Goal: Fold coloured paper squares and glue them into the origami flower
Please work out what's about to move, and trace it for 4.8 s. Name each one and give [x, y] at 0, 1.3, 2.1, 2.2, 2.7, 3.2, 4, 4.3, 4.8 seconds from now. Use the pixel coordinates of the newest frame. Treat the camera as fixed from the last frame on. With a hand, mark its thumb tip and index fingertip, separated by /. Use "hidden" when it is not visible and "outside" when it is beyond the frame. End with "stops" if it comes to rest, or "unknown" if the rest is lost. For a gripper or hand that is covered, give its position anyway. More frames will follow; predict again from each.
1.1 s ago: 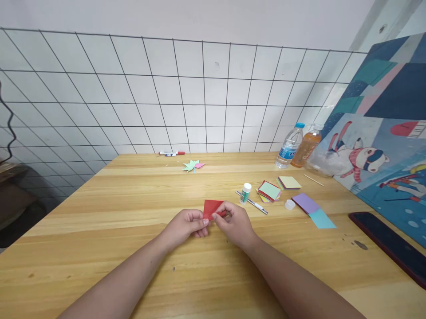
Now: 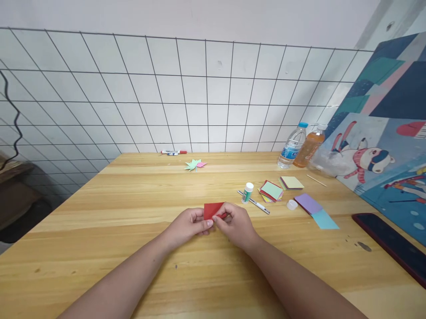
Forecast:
red paper square: [213, 211] [212, 208] [225, 200] [226, 199] [220, 219] [218, 225] [217, 225] [215, 219] [215, 224]
left hand: [215, 222]/[216, 225] [213, 218]/[211, 223] [208, 210]/[207, 218] [207, 209]/[207, 215] [216, 223]/[210, 231] [212, 217]/[208, 223] [211, 215]/[209, 222] [209, 211]/[207, 219] [210, 214]/[210, 221]
right hand: [216, 216]/[217, 219] [215, 211]/[214, 217] [223, 204]/[224, 209] [225, 202]/[226, 208] [218, 218]/[218, 202] [216, 216]/[211, 209] [216, 216]/[210, 214] [219, 213]/[211, 210] [224, 219]/[206, 217]

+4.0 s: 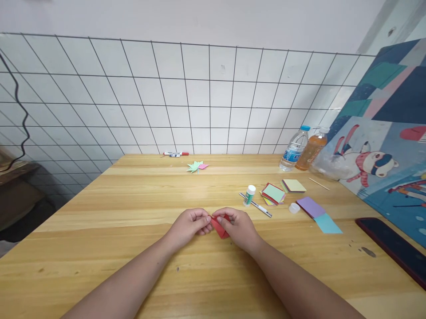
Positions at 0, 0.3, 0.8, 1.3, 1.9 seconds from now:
right hand: [219, 218]/[213, 215] [221, 215]/[214, 212] [226, 221]/[209, 219] [226, 222]/[210, 221] [223, 223]/[208, 224]

